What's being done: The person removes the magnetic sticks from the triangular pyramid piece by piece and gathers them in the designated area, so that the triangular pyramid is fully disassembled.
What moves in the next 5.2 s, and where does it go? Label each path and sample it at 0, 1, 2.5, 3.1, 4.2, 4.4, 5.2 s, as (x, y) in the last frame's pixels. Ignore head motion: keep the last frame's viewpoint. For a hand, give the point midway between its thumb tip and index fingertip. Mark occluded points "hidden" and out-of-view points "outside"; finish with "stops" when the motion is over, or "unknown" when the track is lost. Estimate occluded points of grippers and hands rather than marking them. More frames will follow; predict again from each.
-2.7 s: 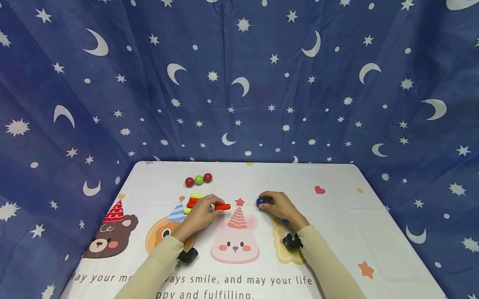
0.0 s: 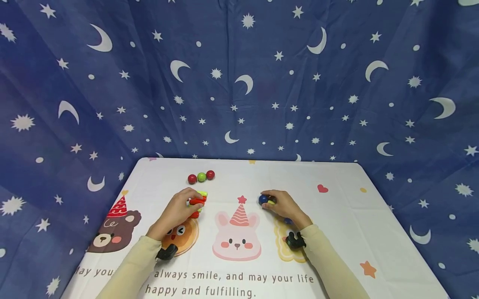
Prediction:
blue magnetic ball: (263, 200) (263, 199) (253, 198) (252, 198) (225, 186) (219, 186) (195, 182)
left hand: (202, 202) (248, 200) (254, 199) (254, 198) (226, 185) (220, 185) (196, 181)
right hand: (261, 199) (270, 203) (260, 201) stops

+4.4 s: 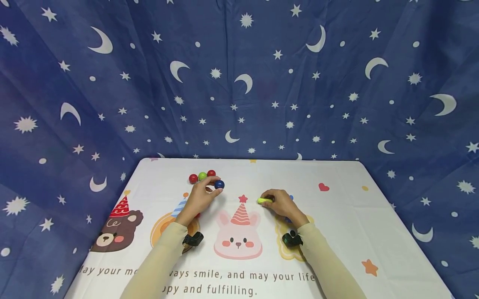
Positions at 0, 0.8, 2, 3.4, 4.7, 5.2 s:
blue magnetic ball: (219, 185) (196, 182) (185, 184) stops
yellow magnetic stick: (264, 200) (265, 201) (265, 201) (260, 202) (256, 202) (252, 198)
left hand: (221, 184) (197, 181) (184, 182) (234, 193) (252, 202) (248, 199)

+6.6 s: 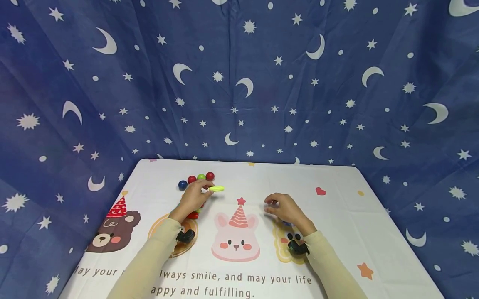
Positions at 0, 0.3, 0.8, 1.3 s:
yellow magnetic stick: (216, 189) (209, 188) (204, 188) (203, 190)
left hand: (213, 189) (206, 188) (201, 188) (200, 188)

